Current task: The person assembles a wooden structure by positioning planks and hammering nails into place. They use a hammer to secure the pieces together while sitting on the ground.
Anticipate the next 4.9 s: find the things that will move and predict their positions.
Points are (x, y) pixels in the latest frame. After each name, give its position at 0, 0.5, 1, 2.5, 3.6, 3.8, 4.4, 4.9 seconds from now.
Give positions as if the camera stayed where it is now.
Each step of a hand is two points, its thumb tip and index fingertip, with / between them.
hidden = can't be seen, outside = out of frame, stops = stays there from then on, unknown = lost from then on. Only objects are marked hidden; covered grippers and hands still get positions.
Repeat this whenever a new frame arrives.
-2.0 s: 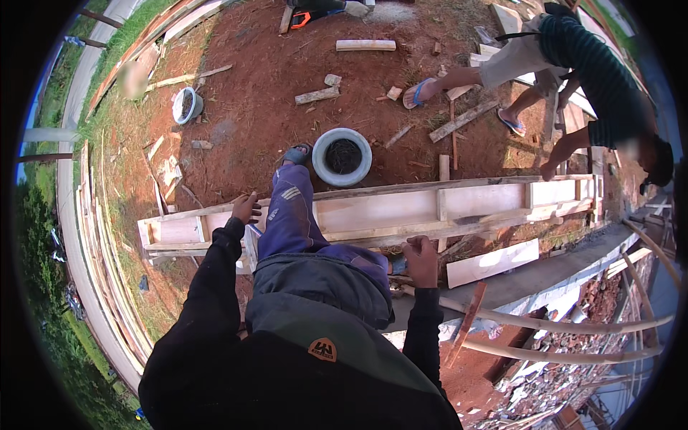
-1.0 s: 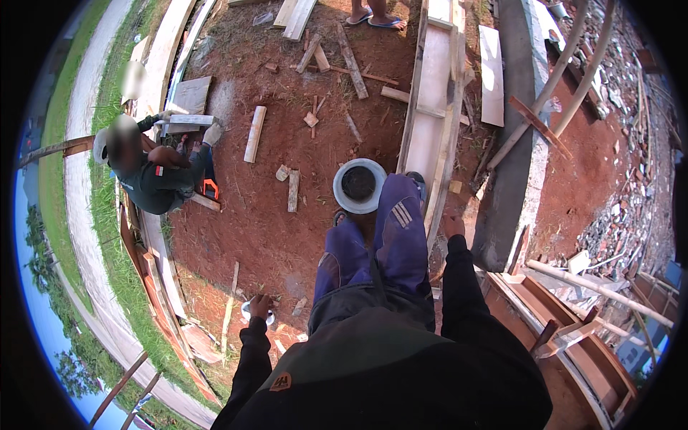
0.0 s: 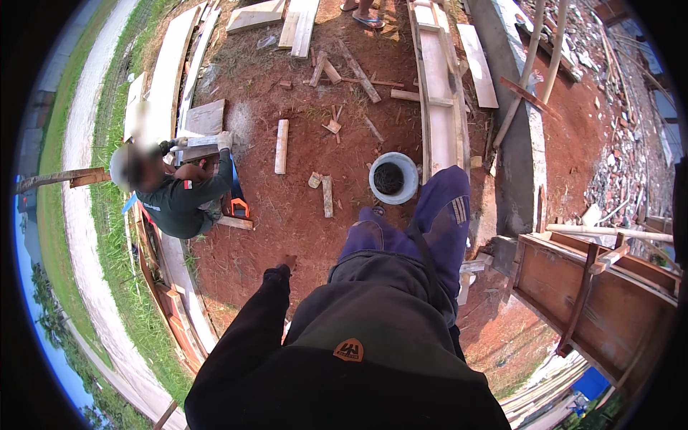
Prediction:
short weathered grey-white plank: hidden (272, 143) (272, 143) (390, 176) (424, 248) (422, 301) (429, 370) (428, 353)
left hand: (295, 255)/(296, 261) (347, 211)/(344, 215) (363, 267)/(360, 259) (380, 200)/(380, 187) (415, 274)/(412, 272) (423, 311)/(426, 308) (427, 363)/(433, 358) (426, 363)/(432, 356)
right hand: (435, 303)/(437, 302) (442, 265)/(442, 265) (413, 323)/(414, 321) (375, 304)/(383, 312) (392, 302)/(396, 304) (399, 322)/(400, 321) (405, 374)/(411, 378) (403, 374)/(411, 375)

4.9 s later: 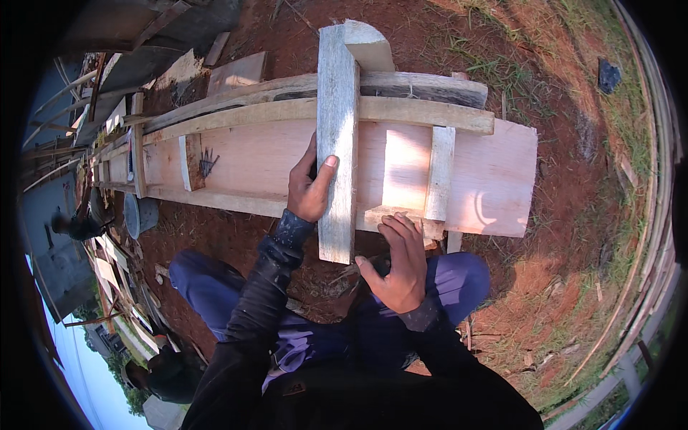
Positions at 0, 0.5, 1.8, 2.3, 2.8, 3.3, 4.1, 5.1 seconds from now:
short weathered grey-white plank: (338, 142) (346, 149) (262, 195) (265, 190) (270, 194) (316, 178) (335, 156) (332, 140)
claw hammer with red and blue handle: (130, 159) (130, 159) (133, 151) (132, 152) (136, 174) (244, 148) (250, 158) (250, 158)
left hand: (334, 160)/(323, 135) (346, 152)/(337, 123) (139, 152)/(140, 160) (137, 156)/(138, 160) (150, 207)/(155, 206) (252, 186)/(248, 189) (343, 241)/(331, 195) (343, 225)/(337, 187)
right hand: (366, 259)/(383, 228) (356, 261)/(374, 211) (385, 248)/(401, 196) (389, 250)/(404, 199) (365, 249)/(378, 203) (352, 249)/(370, 206) (360, 242)/(373, 205) (368, 226)/(375, 207)

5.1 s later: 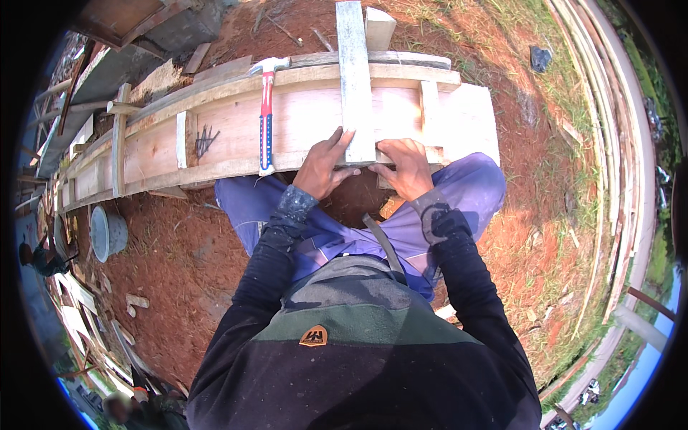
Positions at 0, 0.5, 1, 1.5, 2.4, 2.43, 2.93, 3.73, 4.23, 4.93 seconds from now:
claw hammer with red and blue handle: (267, 113) (267, 113) (267, 113) (267, 113) (267, 113) (267, 113) (267, 113) (267, 113) (288, 98) (425, 180)
small bunch of dark nails: (205, 141) (205, 141) (205, 141) (205, 141) (205, 141) (205, 141) (205, 141) (207, 132) (236, 180) (350, 139)
left hand: (354, 171)/(352, 128) (353, 170)/(353, 130) (350, 170)/(352, 130) (353, 168)/(356, 128) (349, 173)/(350, 133) (349, 173)/(350, 133) (338, 161)/(320, 126) (207, 132)/(206, 128) (232, 176)/(233, 167) (350, 143)/(353, 139)
right hand: (377, 167)/(382, 148) (377, 169)/(382, 149) (372, 171)/(380, 149) (377, 166)/(380, 149) (375, 172)/(378, 153) (375, 172)/(379, 153) (377, 155)/(389, 150) (348, 145)/(358, 129) (276, 110)/(284, 107) (418, 203)/(417, 199)

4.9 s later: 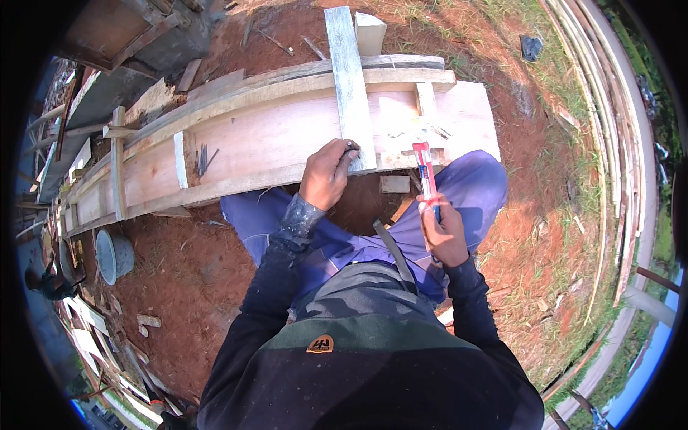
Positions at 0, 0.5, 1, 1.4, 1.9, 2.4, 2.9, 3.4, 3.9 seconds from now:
claw hammer with red and blue handle: (428, 185) (411, 184) (411, 186) (410, 188) (405, 188) (436, 167) (565, 184) (582, 289) (552, 281)
small bunch of dark nails: (350, 149) (353, 149) (357, 151) (355, 156) (329, 115) hidden hidden hidden hidden
left hand: (351, 153)/(353, 149) (355, 154)/(354, 151) (357, 159)/(358, 148) (357, 160)/(359, 150) (347, 117)/(332, 112) (369, 95)/(348, 105) (366, 90)/(349, 107) (366, 90)/(355, 100) (371, 88)/(357, 97)
right hand: (423, 207)/(422, 203) (416, 213)/(421, 206) (417, 216)/(423, 205) (423, 219)/(430, 210) (408, 213)/(419, 210) (426, 206)/(437, 200) (475, 214)/(480, 199) (475, 239)/(479, 222) (502, 254)/(502, 230)

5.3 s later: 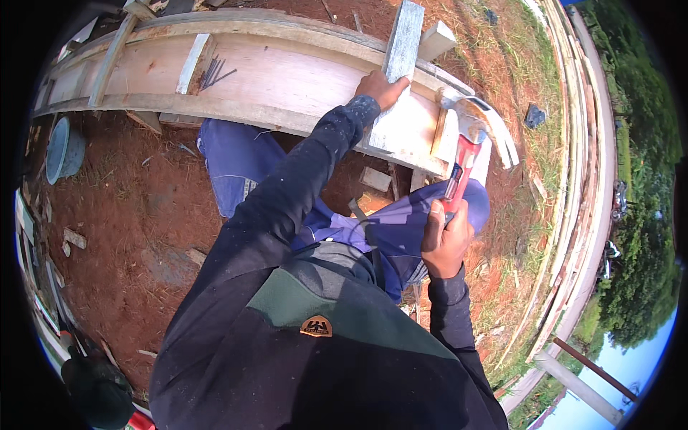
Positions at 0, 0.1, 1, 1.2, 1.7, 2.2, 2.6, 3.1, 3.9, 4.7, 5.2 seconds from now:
claw hammer with red and blue handle: (459, 177) (493, 189) (407, 184) (404, 185) (399, 186) (397, 188) (395, 188) (391, 184) (408, 183) stops
small bunch of dark nails: hidden hidden (221, 66) (224, 68) (382, 12) (409, 22) outside (370, 8) (229, 55) (246, 47) (334, 24)
left hand: (410, 85)/(384, 90) (410, 87)/(383, 91) (224, 73)/(225, 73) (225, 71)/(225, 71) (386, 17)/(391, 14) (410, 24)/(411, 25) outside (371, 1)/(371, 6) (239, 53)/(233, 58) (247, 40)/(252, 41) (338, 16)/(340, 17)
right hand: (419, 215)/(427, 217) (444, 217)/(449, 217) (396, 206)/(401, 212) (393, 208)/(400, 213) (389, 209)/(397, 211) (385, 208)/(395, 214) (386, 207)/(394, 215) (384, 206)/(391, 213) (397, 202)/(399, 205) stops

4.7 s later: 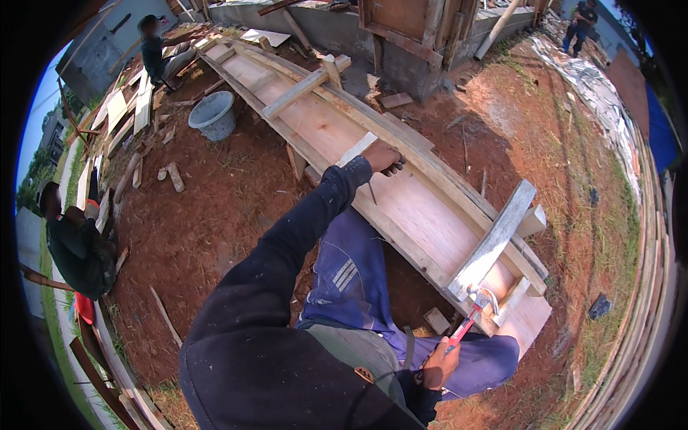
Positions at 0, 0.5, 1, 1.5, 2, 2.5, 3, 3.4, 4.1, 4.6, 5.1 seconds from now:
claw hammer with red and blue handle: (462, 328) (461, 330) (456, 326) (480, 308) (516, 265) (516, 258) (513, 275) (615, 230) (523, 262) (493, 299) (510, 272)
small bunch of dark nails: (396, 164) (463, 180) (499, 212) (501, 221) (502, 224) (499, 220) hidden hidden hidden hidden hidden
left hand: (399, 159)/(401, 162) (468, 175)/(469, 176) (501, 217)/(503, 218) (501, 225)/(503, 223) (504, 228)/(507, 222) (500, 228)/(502, 218) (478, 251)/(475, 246) (484, 259)/(475, 230) (481, 280)/(475, 241) (493, 236)/(505, 222) (491, 236)/(504, 219)
right hand: (445, 340)/(444, 342) (443, 341)/(443, 344) (440, 338)/(440, 345) (465, 325)/(466, 330) (504, 284)/(509, 292) (506, 280)/(510, 288) (501, 292)/(504, 301) (586, 242)/(582, 252) (523, 277)/(524, 286) (484, 309)/(480, 317) (504, 282)/(499, 291)

